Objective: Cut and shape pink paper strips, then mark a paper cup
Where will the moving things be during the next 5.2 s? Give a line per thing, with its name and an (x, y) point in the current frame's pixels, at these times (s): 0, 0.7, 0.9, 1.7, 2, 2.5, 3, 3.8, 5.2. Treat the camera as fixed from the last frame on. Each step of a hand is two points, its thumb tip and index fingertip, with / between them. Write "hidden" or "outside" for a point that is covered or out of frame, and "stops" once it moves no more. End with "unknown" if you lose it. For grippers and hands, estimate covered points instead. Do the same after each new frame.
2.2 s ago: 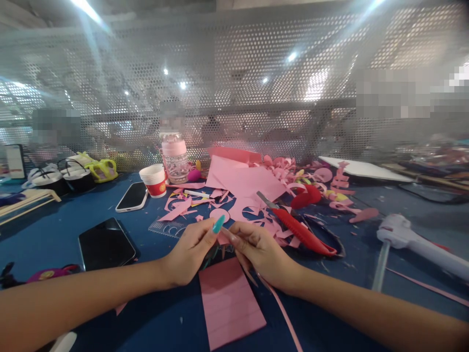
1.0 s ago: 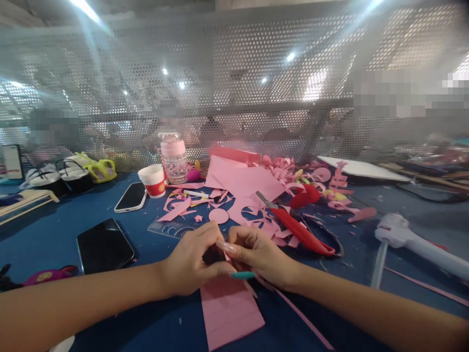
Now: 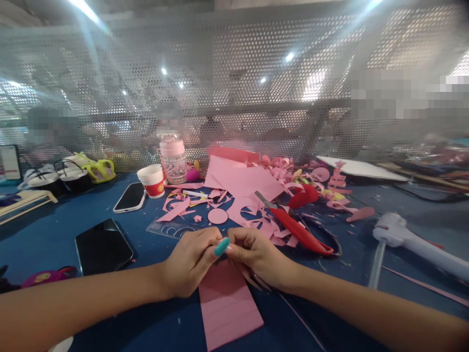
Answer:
pink paper strip: (280, 295) (266, 285) (265, 285) (259, 284) (260, 286) (263, 287) (271, 284) (264, 279) (262, 282)
left hand: (224, 245)/(219, 260) (225, 231)/(220, 247) (223, 230)/(221, 247) (222, 227)/(216, 245) (234, 251)/(218, 261) (223, 254)/(223, 256) (229, 259)/(227, 265) (227, 252)/(219, 257) (226, 255)/(221, 255)
right hand: (221, 243)/(235, 256) (227, 231)/(227, 250) (226, 232)/(225, 250) (217, 249)/(232, 254) (218, 255)/(229, 253) (223, 268)/(235, 267) (226, 257)/(236, 268) (225, 246)/(236, 261) (225, 246)/(235, 257)

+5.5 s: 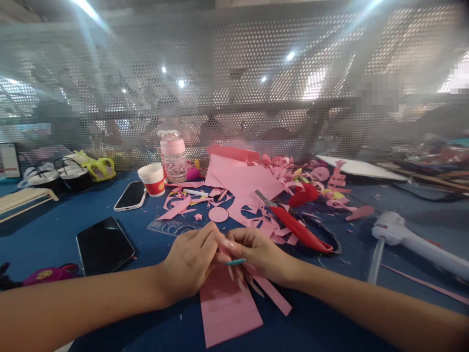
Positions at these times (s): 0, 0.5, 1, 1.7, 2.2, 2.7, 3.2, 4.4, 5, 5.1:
pink paper strip: (260, 280) (263, 279) (262, 283) (260, 279) (257, 266) (230, 247) (230, 241) (251, 279) (226, 246) (225, 244)
left hand: (225, 251)/(224, 252) (227, 252)/(234, 226) (232, 260)/(253, 231) (234, 260)/(252, 240) (232, 256)/(241, 239) (233, 252)/(241, 238) (230, 241)/(237, 233) (228, 254)/(216, 267) (229, 249)/(224, 250) (229, 247)/(225, 247)
right hand: (226, 243)/(232, 257) (227, 247)/(235, 260) (226, 259)/(228, 253) (229, 261)/(230, 252) (232, 266)/(214, 245) (236, 259)/(215, 240) (230, 240)/(222, 246) (222, 261)/(228, 268) (224, 240)/(233, 253) (226, 238)/(235, 250)

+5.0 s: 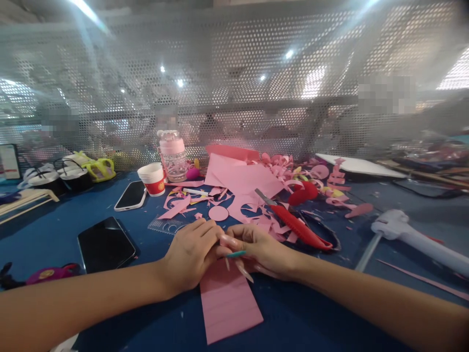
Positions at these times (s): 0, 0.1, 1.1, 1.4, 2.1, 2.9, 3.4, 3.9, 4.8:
pink paper strip: (226, 244) (225, 242) (228, 250) (229, 249) (228, 265) (227, 242) (228, 249) (229, 242) (229, 248)
left hand: (229, 247)/(224, 248) (229, 245)/(225, 245) (231, 261)/(226, 262) (234, 258)/(220, 265) (238, 275)/(224, 269) (232, 242)/(222, 255) (234, 256)/(220, 257) (227, 243)/(229, 243) (228, 249)/(233, 251)
right hand: (224, 238)/(233, 251) (226, 236)/(235, 248) (224, 259)/(240, 253) (220, 257)/(236, 256) (228, 256)/(238, 264) (227, 241)/(236, 251) (223, 253)/(235, 258) (228, 231)/(236, 244) (226, 237)/(236, 247)

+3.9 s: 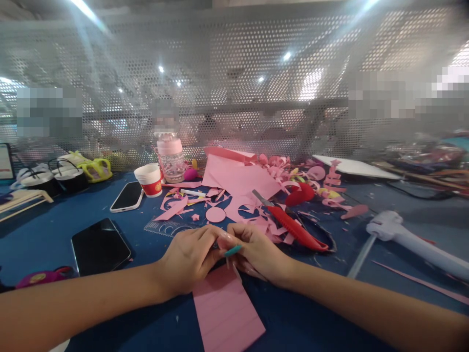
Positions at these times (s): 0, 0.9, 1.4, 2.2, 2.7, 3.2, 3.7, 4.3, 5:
pink paper strip: (226, 244) (225, 250) (224, 261) (222, 239) (223, 240) (225, 242) (227, 238) (226, 238) (223, 238)
left hand: (223, 245)/(225, 245) (225, 251)/(229, 253) (230, 262)/(226, 267) (227, 233)/(219, 250) (226, 227)/(220, 250) (228, 231)/(222, 250) (228, 230)/(225, 247) (226, 227)/(223, 246) (220, 227)/(219, 243)
right hand: (224, 233)/(232, 246) (222, 239)/(232, 249) (216, 249)/(231, 261) (215, 241)/(221, 251) (222, 227)/(225, 251) (224, 230)/(229, 250) (227, 227)/(231, 247) (227, 226)/(233, 250) (224, 229)/(228, 251)

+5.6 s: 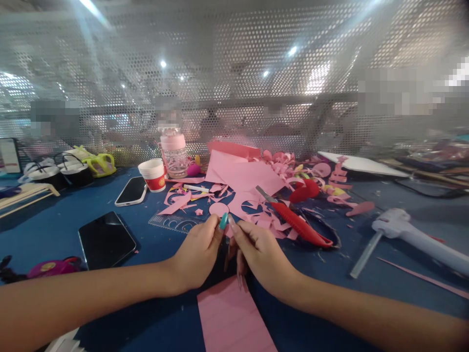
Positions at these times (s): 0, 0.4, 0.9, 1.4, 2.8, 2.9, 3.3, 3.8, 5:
pink paper strip: (229, 232) (228, 233) (227, 234) (227, 235) (228, 235) (228, 235) (228, 233) (229, 235) (225, 241)
right hand: (228, 224)/(233, 246) (228, 225)/(231, 246) (227, 226)/(232, 248) (227, 225)/(231, 249) (227, 225)/(232, 249) (228, 225)/(232, 247) (229, 223)/(232, 248) (229, 222)/(232, 247) (223, 242)/(224, 243)

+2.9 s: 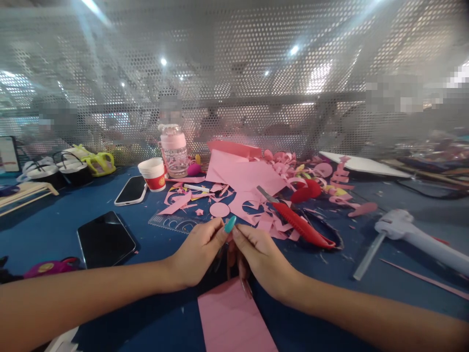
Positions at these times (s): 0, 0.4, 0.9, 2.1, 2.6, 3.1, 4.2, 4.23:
left hand: (232, 224)/(230, 243) (231, 223)/(229, 242) (232, 225)/(227, 243) (230, 224)/(228, 243) (233, 226)/(225, 243) (229, 225)/(221, 243) (231, 243)/(230, 243) (231, 243)/(229, 243)
right hand: (229, 226)/(233, 249) (230, 224)/(234, 249) (231, 223)/(234, 248) (225, 244)/(225, 245) (226, 241)/(233, 246) (236, 223)/(239, 243) (236, 237)/(242, 248) (237, 239)/(243, 248)

